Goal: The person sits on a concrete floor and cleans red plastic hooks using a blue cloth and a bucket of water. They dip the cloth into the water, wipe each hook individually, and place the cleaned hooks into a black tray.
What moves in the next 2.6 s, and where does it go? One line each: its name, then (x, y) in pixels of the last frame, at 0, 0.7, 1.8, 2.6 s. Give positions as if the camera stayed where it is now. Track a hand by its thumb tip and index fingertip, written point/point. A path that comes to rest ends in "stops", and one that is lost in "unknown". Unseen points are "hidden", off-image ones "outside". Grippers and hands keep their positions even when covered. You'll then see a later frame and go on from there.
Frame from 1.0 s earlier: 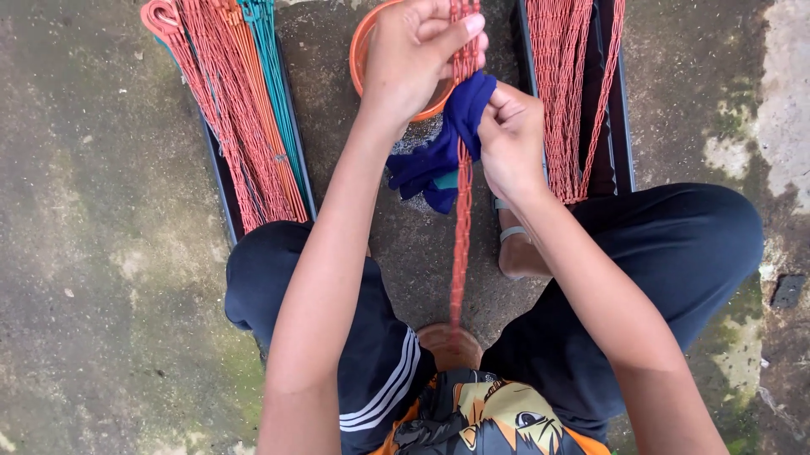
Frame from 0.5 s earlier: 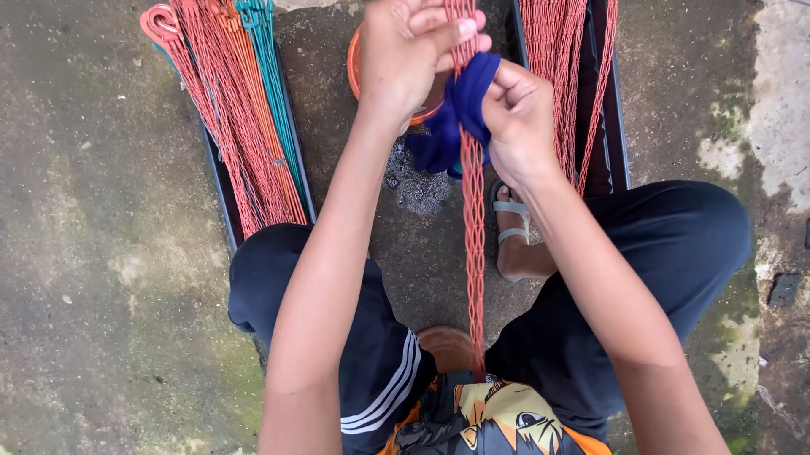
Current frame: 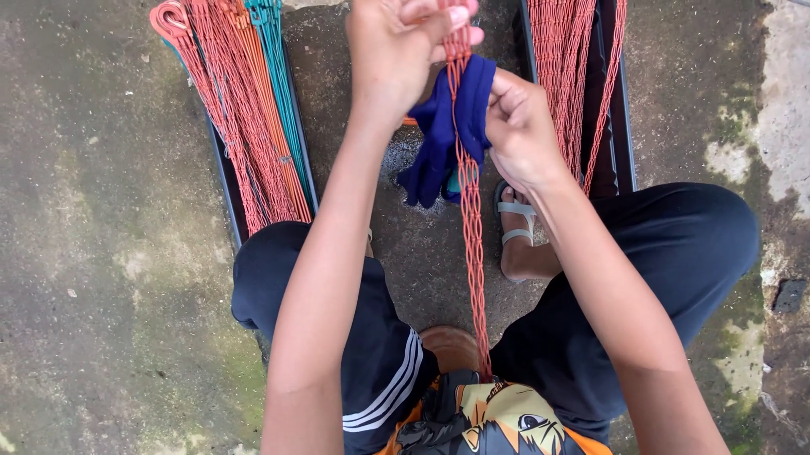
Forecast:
bunch of red plastic hooks: (467, 162) (473, 132) (464, 141) (471, 145)
left hand: (463, 10)/outside (476, 28)/outside (480, 39)/(467, 36) (473, 28)/(471, 26)
right hand: (474, 121)/(449, 92) (476, 93)/(478, 109) (472, 101)/(459, 116) (479, 125)/(468, 120)

